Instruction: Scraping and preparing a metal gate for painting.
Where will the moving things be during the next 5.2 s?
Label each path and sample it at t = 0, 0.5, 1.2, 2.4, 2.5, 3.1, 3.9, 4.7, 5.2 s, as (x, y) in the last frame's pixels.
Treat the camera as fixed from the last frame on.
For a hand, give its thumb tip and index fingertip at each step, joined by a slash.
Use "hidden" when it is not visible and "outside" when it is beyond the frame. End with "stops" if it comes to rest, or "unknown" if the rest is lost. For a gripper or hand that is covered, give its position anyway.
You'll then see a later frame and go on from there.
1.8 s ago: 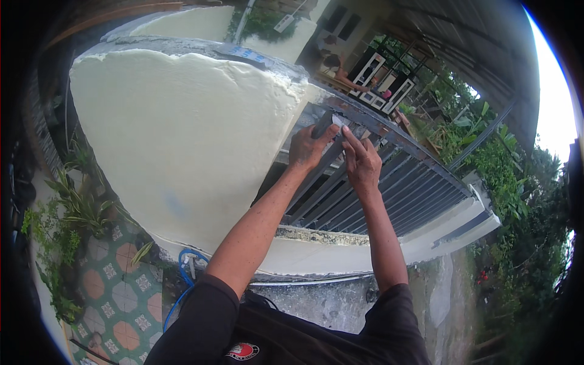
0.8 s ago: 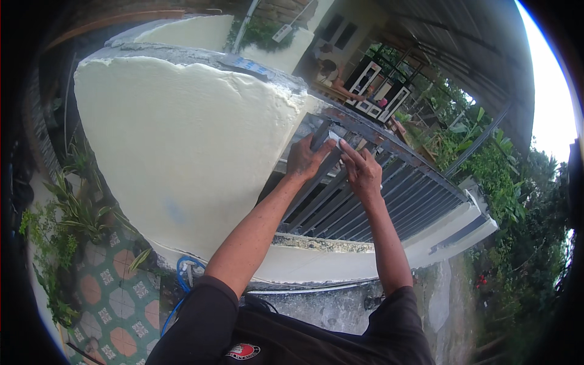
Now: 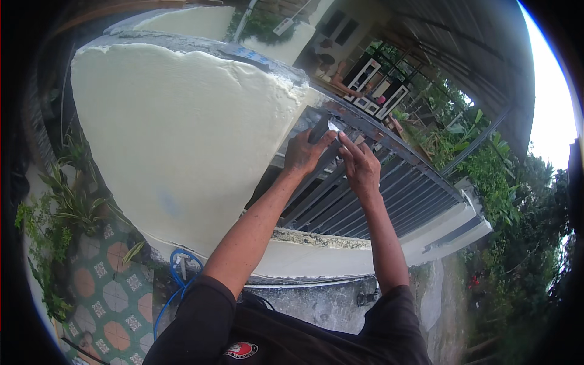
white-handled metal scraper blade: (335, 129) (335, 127) (327, 137) hidden hidden hidden hidden hidden (329, 131)
left hand: (337, 131)/(322, 143) (335, 128)/(318, 147) (322, 137)/(317, 128) (314, 116)/(316, 130) (314, 116)/(315, 129) (313, 117)/(315, 126) (335, 126)/(324, 117) (335, 125)/(321, 118) (329, 120)/(326, 121)
right hand: (345, 151)/(344, 131) (343, 147)/(342, 128) (324, 160)/(327, 142) (303, 145)/(317, 131) (302, 144)/(317, 130) (302, 145)/(313, 130) (313, 146)/(330, 137) stops

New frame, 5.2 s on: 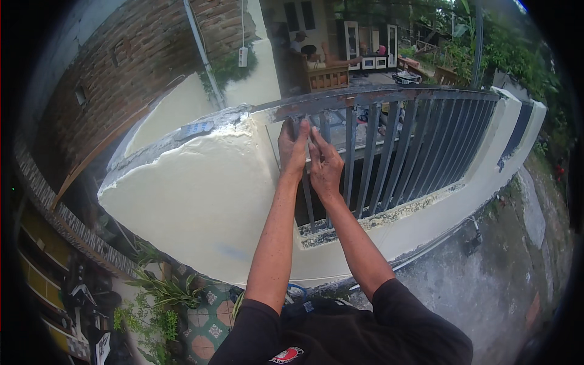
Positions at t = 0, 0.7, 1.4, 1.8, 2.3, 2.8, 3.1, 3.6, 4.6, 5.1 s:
white-handled metal scraper blade: (309, 125) (304, 126) (306, 124) (309, 119) (308, 123) (308, 123) (313, 119) (307, 123) (302, 99) (315, 100)
left hand: (300, 118)/(305, 118) (300, 123)/(302, 116) (301, 120)/(303, 116) (302, 117)/(305, 116) (312, 127)/(297, 120) (312, 124)/(301, 121) (315, 121)/(306, 124) (311, 128)/(297, 117) (308, 103)/(303, 107) (312, 108)/(303, 108)
right hand: (309, 144)/(313, 127) (312, 146)/(310, 127) (315, 144)/(313, 125) (317, 137)/(313, 118) (323, 139)/(318, 122) (329, 135)/(316, 121) (331, 133)/(321, 117) (327, 137)/(315, 120) (320, 102)/(301, 101) (336, 100)/(313, 99)

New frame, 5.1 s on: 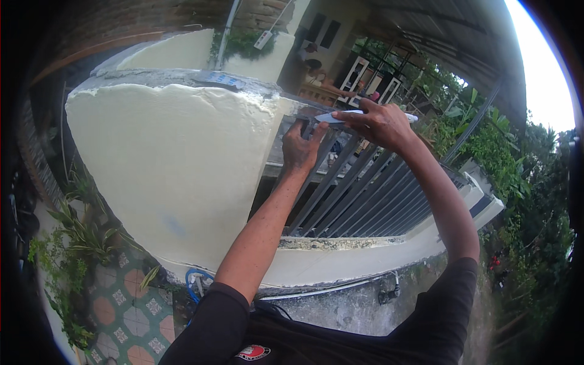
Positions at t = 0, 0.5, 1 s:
white-handled metal scraper blade: (334, 117) (320, 115) (318, 112)
left hand: (328, 122)/(314, 117) (317, 120)/(313, 121) (315, 117)/(311, 119)
right hand: (351, 126)/(333, 115) (337, 126)/(319, 115) (336, 123)/(319, 111)

